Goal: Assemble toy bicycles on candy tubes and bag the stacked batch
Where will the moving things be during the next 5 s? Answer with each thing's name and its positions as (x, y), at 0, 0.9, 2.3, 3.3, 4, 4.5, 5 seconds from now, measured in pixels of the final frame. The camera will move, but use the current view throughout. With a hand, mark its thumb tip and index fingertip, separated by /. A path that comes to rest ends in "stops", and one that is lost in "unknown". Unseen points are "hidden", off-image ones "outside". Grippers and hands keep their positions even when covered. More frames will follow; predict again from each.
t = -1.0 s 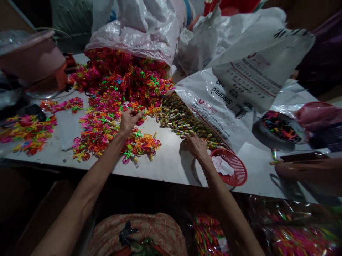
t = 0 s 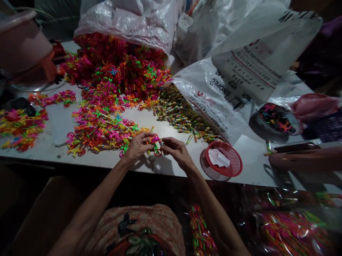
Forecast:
orange toy bicycle with pink wheels: hidden hidden (127, 104) (152, 141) (151, 146) hidden hidden
left hand: (157, 147)/(155, 136) (159, 153)/(158, 145) (133, 108)/(133, 104) (152, 144)/(151, 128) (155, 142)/(150, 136) (135, 109)/(139, 108) (146, 112)/(144, 108)
right hand: (160, 146)/(159, 142) (161, 146)/(166, 155) (192, 138)/(191, 138) (157, 145)/(156, 143) (155, 148)/(155, 145) (173, 127)/(169, 126) (177, 129)/(174, 129)

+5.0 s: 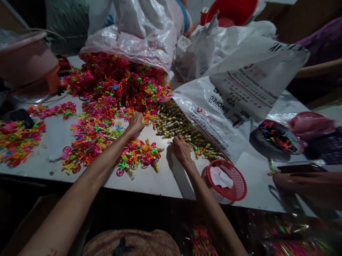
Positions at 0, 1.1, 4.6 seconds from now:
left hand: (145, 125)/(143, 121) (156, 156)/(154, 153) outside
right hand: (177, 144)/(173, 143) (165, 158)/(164, 157) unknown

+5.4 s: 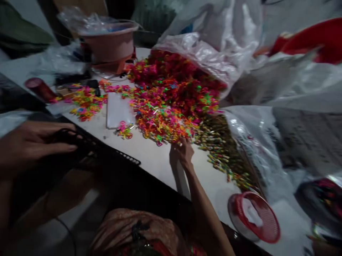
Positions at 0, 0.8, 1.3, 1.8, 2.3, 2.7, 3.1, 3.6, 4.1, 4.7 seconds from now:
black plastic slotted rack: hidden (156, 164) (160, 168) (168, 162) stops
yellow and red toy bicycle on candy tube: hidden (189, 148) (187, 157) (166, 151) (162, 151) (152, 150) (144, 156) (148, 157) (145, 155) (143, 155)
pink and lime toy bicycle on candy tube: (123, 129) (123, 129) (123, 129) (123, 129) (123, 129) (123, 129) (123, 129) (124, 126) (154, 141) (166, 154)
right hand: (176, 144)/(177, 140) (182, 154)/(181, 147) (190, 160)/(193, 158) (161, 157)/(162, 150) (152, 154)/(155, 154) (146, 154)/(148, 155) (146, 157)/(144, 157) (130, 123)/(127, 125) (156, 146)/(157, 146) (155, 157)/(161, 159)

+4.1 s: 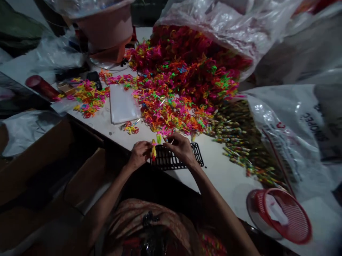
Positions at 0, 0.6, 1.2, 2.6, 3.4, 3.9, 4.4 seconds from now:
pink and lime toy bicycle on candy tube: (162, 137) (176, 150) (164, 163) (153, 168) (154, 164) (155, 162) (156, 168)
yellow and red toy bicycle on candy tube: (131, 128) (131, 128) (131, 128) (131, 127) (168, 139) (158, 145) hidden
left hand: (153, 151)/(154, 148) (153, 154)/(153, 151) (153, 151)/(152, 151) (147, 149)/(151, 147) (151, 146)/(154, 146) (148, 144)/(152, 139) (162, 142)/(168, 133)
right hand: (164, 142)/(166, 142) (164, 154)/(171, 155) (154, 163)/(159, 170) (140, 123)/(136, 124) (160, 144)/(164, 146) (170, 140)/(166, 138) (190, 134)/(188, 133)

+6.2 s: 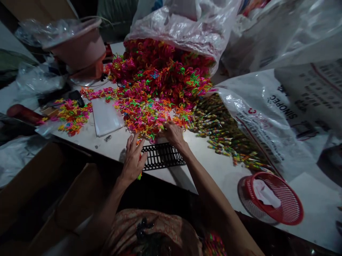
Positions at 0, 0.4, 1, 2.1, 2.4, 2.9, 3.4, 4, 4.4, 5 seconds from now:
lime and pink toy bicycle on candy tube: hidden (164, 140) (157, 142) (146, 147) hidden hidden hidden hidden hidden hidden
orange and magenta toy bicycle on candy tube: hidden hidden hidden hidden hidden (175, 128) (162, 153) (145, 165) (144, 171) (145, 171)
green and pink toy bicycle on candy tube: hidden hidden hidden hidden hidden hidden hidden hidden (166, 137) (158, 143)
right hand: (162, 130)/(161, 129) (162, 146)/(166, 145) (161, 148)/(161, 143) (143, 151)/(141, 149) (157, 134)/(157, 132) (173, 135)/(176, 126) (154, 159)/(156, 144) (151, 164)/(144, 148) (175, 139)/(172, 140) (152, 146)/(152, 148)

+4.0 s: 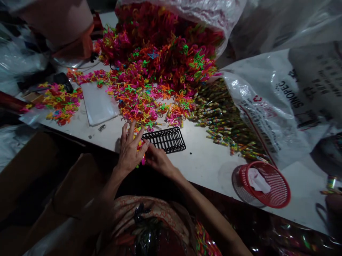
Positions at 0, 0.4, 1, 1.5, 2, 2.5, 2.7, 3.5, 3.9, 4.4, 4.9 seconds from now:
black plastic slotted rack: (159, 142) (160, 144) (162, 143) (163, 139) (158, 140) (160, 139) (159, 139) (158, 145) (162, 148) (162, 151) (168, 150)
green and pink toy bicycle on candy tube: hidden (165, 126) (156, 133) (144, 142) hidden hidden hidden hidden hidden hidden hidden
magenta and green toy bicycle on candy tube: hidden hidden hidden hidden (164, 112) (157, 145) (151, 150) (141, 160) (141, 163) (146, 167) (147, 166)
orange and pink toy bicycle on candy tube: hidden hidden hidden hidden hidden hidden hidden hidden (180, 124) (162, 129) (155, 138)
left hand: (147, 142)/(146, 127) (144, 144)/(148, 133) (143, 143)/(146, 128) (145, 144)/(147, 131) (144, 143)/(145, 130) (144, 143)/(145, 129) (144, 143)/(145, 129) (144, 145)/(149, 136) (147, 144)/(150, 131) (149, 147)/(153, 133) (150, 147)/(153, 130)
right hand: (149, 153)/(142, 137) (174, 128)/(170, 129) (150, 135)/(149, 137) (145, 137)/(141, 135) (164, 117)/(161, 120) (150, 147)/(153, 151) (144, 152)/(152, 156) (165, 134)/(163, 133) (187, 126)/(185, 128) (163, 138)/(166, 138) (150, 142)/(149, 142)

